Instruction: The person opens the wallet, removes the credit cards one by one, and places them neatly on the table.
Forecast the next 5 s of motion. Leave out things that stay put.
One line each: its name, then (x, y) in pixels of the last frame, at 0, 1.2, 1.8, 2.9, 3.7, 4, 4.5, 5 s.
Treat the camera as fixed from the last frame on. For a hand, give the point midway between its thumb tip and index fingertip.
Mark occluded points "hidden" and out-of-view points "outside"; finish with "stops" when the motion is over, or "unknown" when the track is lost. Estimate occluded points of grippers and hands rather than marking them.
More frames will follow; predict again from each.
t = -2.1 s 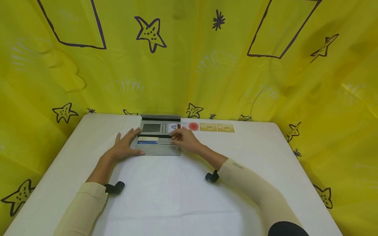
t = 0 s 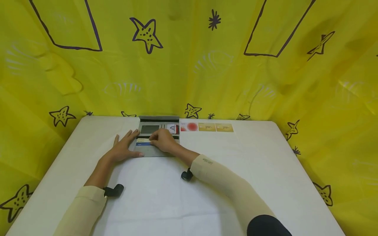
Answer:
blue credit card: (146, 144) (146, 144) (145, 143) (149, 138) (152, 138) (152, 139) (154, 139) (157, 138)
right hand: (152, 141) (149, 144) (150, 142) (151, 138) (155, 139) (157, 138) (159, 139) (163, 138)

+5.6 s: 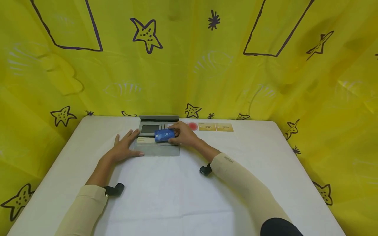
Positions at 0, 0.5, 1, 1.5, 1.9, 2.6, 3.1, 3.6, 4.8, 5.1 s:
blue credit card: (165, 136) (169, 137) (172, 137) (177, 136) (182, 136) (190, 133) (196, 133) (201, 133) (215, 133) (219, 131)
right hand: (170, 135) (174, 136) (179, 137) (183, 136) (188, 135) (196, 134) (202, 134) (207, 134) (222, 133) (226, 132)

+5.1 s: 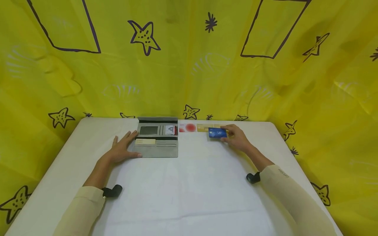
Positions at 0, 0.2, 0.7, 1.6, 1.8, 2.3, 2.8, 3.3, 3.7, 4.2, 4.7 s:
blue credit card: (217, 132) (220, 133) (224, 134) (230, 132) (233, 131) (236, 131) (239, 130) stops
right hand: (224, 133) (227, 133) (232, 133) (238, 132) (241, 131) (244, 131) (247, 130) stops

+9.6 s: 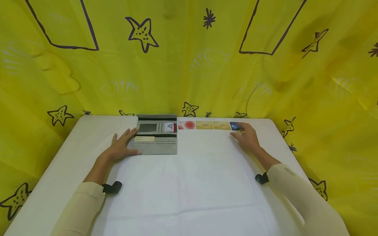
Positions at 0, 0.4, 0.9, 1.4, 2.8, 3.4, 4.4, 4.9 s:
right hand: (237, 129) (232, 131) (225, 134) (215, 135) (193, 135) (183, 134) (170, 134) (163, 136)

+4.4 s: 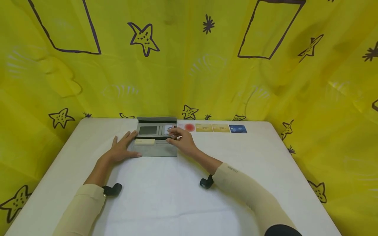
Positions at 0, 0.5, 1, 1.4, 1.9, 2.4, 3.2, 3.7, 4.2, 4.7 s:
right hand: (170, 136) (163, 138) (159, 138) (155, 139) (152, 140) (151, 141) (147, 142) (147, 142) (147, 141) (148, 136)

